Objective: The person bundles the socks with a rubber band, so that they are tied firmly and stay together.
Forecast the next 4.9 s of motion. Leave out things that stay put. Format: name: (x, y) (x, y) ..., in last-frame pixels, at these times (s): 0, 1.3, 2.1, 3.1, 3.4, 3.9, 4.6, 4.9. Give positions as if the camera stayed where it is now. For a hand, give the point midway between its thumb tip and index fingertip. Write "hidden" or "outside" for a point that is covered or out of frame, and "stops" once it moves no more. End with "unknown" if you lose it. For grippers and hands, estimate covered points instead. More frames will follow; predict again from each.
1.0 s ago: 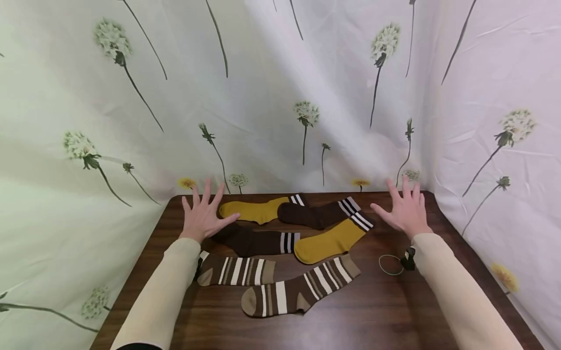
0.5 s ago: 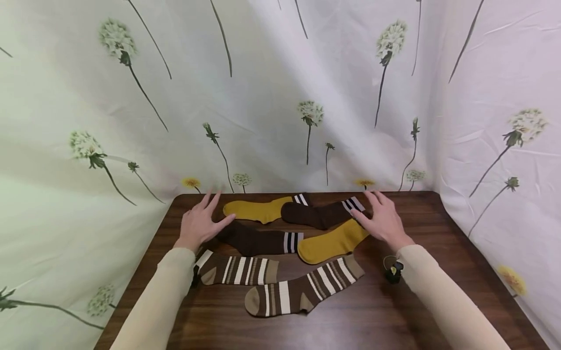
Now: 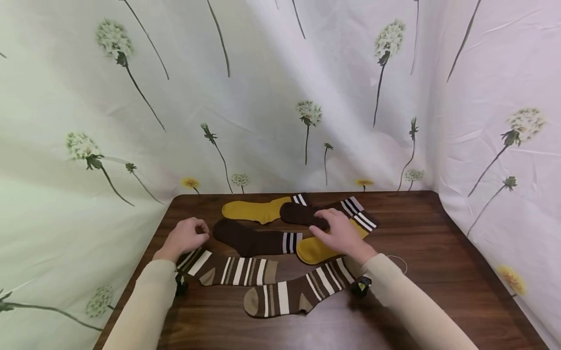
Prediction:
brown and white striped sock: (224, 269) (224, 269) (222, 270) (229, 259) (239, 254) (261, 248) (291, 250) (298, 257)
left hand: (197, 234) (177, 252) (176, 255) (180, 250) (188, 246) (203, 244) (227, 254) (232, 263)
right hand: (302, 221) (259, 270) (259, 277) (264, 257) (279, 249) (304, 237) (333, 231) (342, 234)

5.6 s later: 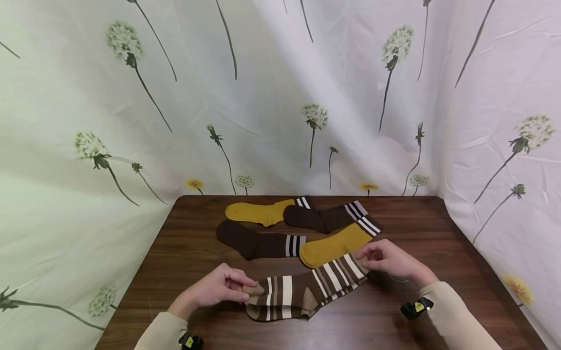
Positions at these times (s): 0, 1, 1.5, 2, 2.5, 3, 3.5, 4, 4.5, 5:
brown and white striped sock: (305, 288) (302, 291) (299, 288) (293, 276) (288, 267) (287, 261) stops
brown and white striped sock: (305, 311) (303, 312) (301, 310) (292, 295) (286, 285) (285, 279) stops
left hand: (241, 292) (240, 300) (242, 300) (236, 279) (232, 267) (232, 258) (232, 254) (231, 254) (229, 239) (250, 234)
right hand: (348, 262) (342, 272) (340, 271) (333, 265) (329, 260) (327, 260) (327, 257) (327, 259) (330, 254) (344, 240)

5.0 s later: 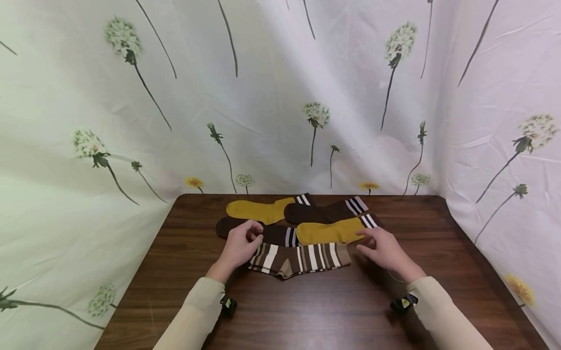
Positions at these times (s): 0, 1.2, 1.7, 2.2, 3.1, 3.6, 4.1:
mustard yellow sock: (338, 231) (338, 231) (338, 235) (342, 235) (336, 230) (327, 235) (321, 237)
left hand: (251, 233) (289, 233) (293, 234) (294, 231) (283, 226) (273, 226) (263, 226)
right hand: (345, 240) (359, 223) (360, 226) (363, 223) (362, 215) (356, 217) (349, 220)

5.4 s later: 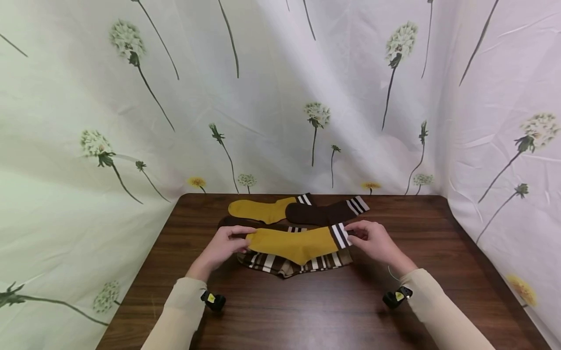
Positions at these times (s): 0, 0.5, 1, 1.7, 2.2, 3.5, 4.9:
mustard yellow sock: (299, 245) (295, 250) (295, 253) (295, 253) stops
right hand: (335, 234) (331, 242) (332, 247) (332, 253) (331, 253) (333, 253) (338, 257)

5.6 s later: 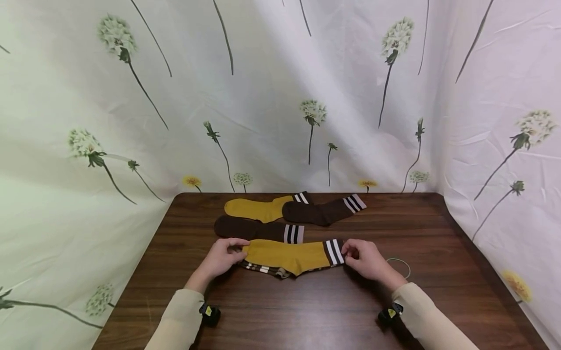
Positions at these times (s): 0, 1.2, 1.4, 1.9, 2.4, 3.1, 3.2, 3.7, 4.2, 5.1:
left hand: (237, 249) (230, 239) (227, 232) (221, 216) (222, 211) (223, 210) (224, 210) (224, 210) (225, 209) (225, 195)
right hand: (334, 256) (329, 241) (325, 236) (312, 220) (304, 212) (297, 204) (297, 204) (294, 205) (294, 203) (299, 189)

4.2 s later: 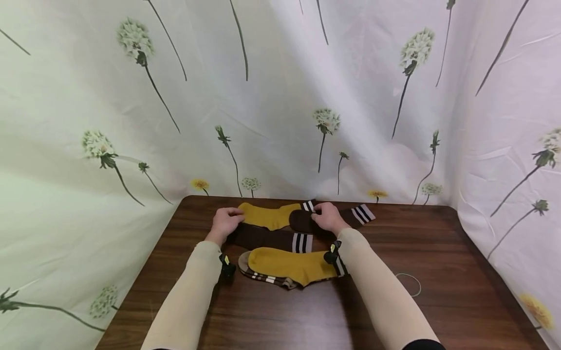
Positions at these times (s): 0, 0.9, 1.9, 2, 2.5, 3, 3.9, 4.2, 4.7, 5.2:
mustard yellow sock: (275, 217) (278, 211) (284, 216) (285, 217) (289, 228) (293, 239) (299, 258) (299, 263) (299, 266) (297, 267)
left hand: (232, 214) (234, 199) (235, 198) (236, 199) (239, 206) (240, 218) (243, 235) (245, 240) (245, 245) (243, 250)
right hand: (302, 211) (308, 196) (318, 196) (319, 197) (326, 207) (330, 217) (340, 237) (342, 244) (342, 254) (340, 258)

